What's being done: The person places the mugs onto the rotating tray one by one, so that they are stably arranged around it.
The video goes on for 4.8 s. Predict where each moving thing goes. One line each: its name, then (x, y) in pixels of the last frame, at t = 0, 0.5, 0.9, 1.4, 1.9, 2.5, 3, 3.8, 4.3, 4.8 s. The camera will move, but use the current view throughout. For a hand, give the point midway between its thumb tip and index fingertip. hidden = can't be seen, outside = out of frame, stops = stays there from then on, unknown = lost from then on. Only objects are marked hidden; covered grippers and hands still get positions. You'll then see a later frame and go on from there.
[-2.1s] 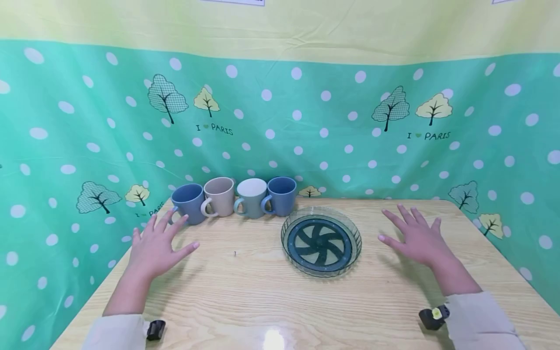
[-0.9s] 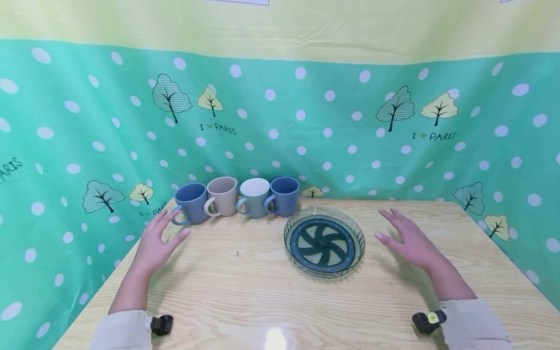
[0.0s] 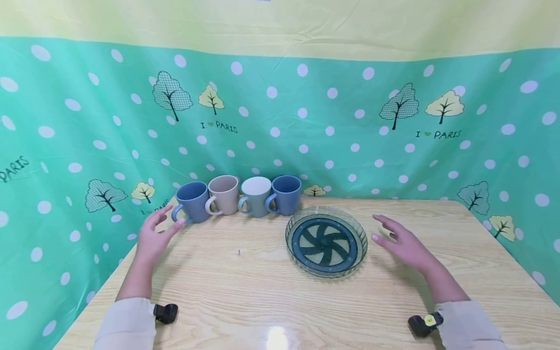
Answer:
blue mug: (193, 202) (193, 202) (193, 202) (193, 202) (193, 202) (187, 204) (187, 204) (182, 201) stops
left hand: (169, 212) (168, 210) (171, 212) (174, 215) (173, 217) (170, 217) (167, 217) (162, 217) stops
right hand: (373, 227) (367, 226) (363, 225) (361, 229) (360, 234) stops

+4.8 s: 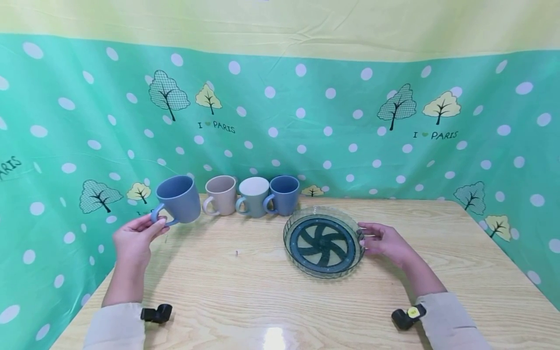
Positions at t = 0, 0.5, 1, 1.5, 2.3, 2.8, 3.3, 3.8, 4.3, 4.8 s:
blue mug: (178, 199) (182, 197) (189, 196) (200, 198) (217, 201) (223, 201) (229, 201) (237, 200) (248, 201) (259, 202)
left hand: (156, 217) (156, 214) (161, 212) (170, 212) (186, 214) (193, 214) (199, 213) (206, 211) (216, 211) (229, 210)

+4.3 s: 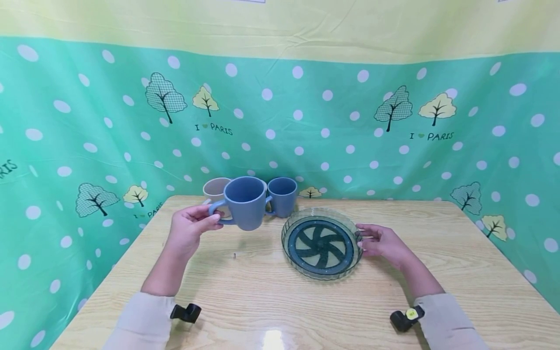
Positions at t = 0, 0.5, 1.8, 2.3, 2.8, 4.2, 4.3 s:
blue mug: (246, 203) (257, 204) (288, 206) (299, 206) (315, 204) (318, 209) (317, 209)
left hand: (213, 213) (226, 212) (260, 214) (272, 214) (287, 212) (292, 215) (291, 215)

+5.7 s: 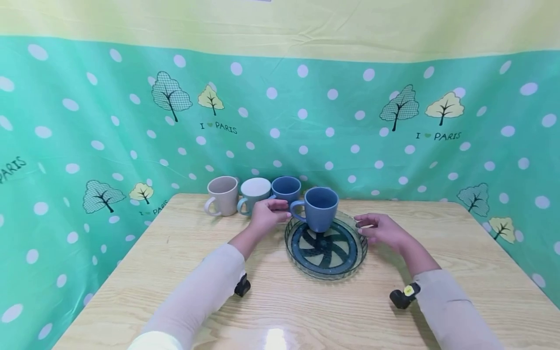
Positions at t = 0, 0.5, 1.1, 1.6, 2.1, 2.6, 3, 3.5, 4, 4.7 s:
left hand: (286, 210) (283, 212) (274, 210) (262, 209) (249, 210) (237, 212) (228, 211) (215, 206) (208, 205) (204, 205)
right hand: (355, 226) (354, 225) (357, 231) (359, 235) (360, 238) (360, 239) (361, 242) (361, 239) (361, 231) (358, 230)

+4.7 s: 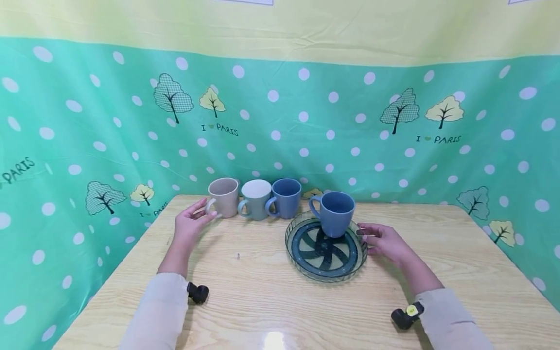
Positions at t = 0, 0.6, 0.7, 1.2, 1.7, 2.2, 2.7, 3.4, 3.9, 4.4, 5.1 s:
left hand: (205, 206) (207, 208) (207, 208) (206, 208) (204, 209) (200, 211) (198, 212) stops

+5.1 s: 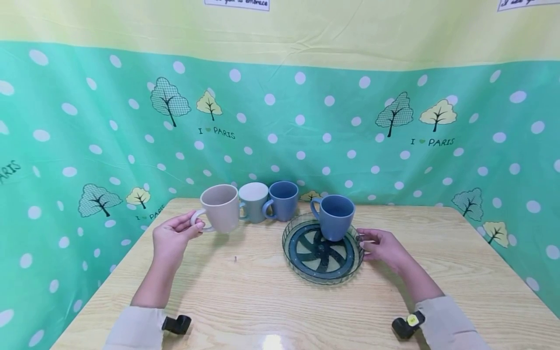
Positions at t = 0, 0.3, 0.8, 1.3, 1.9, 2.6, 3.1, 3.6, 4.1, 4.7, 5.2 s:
beige mug: (220, 208) (226, 208) (235, 207) (245, 207) (257, 207) (275, 206) (288, 213) (294, 215) (300, 222) (303, 221) (304, 217)
left hand: (195, 218) (199, 216) (208, 216) (219, 216) (229, 214) (247, 212) (261, 215) (269, 217) (277, 223) stops

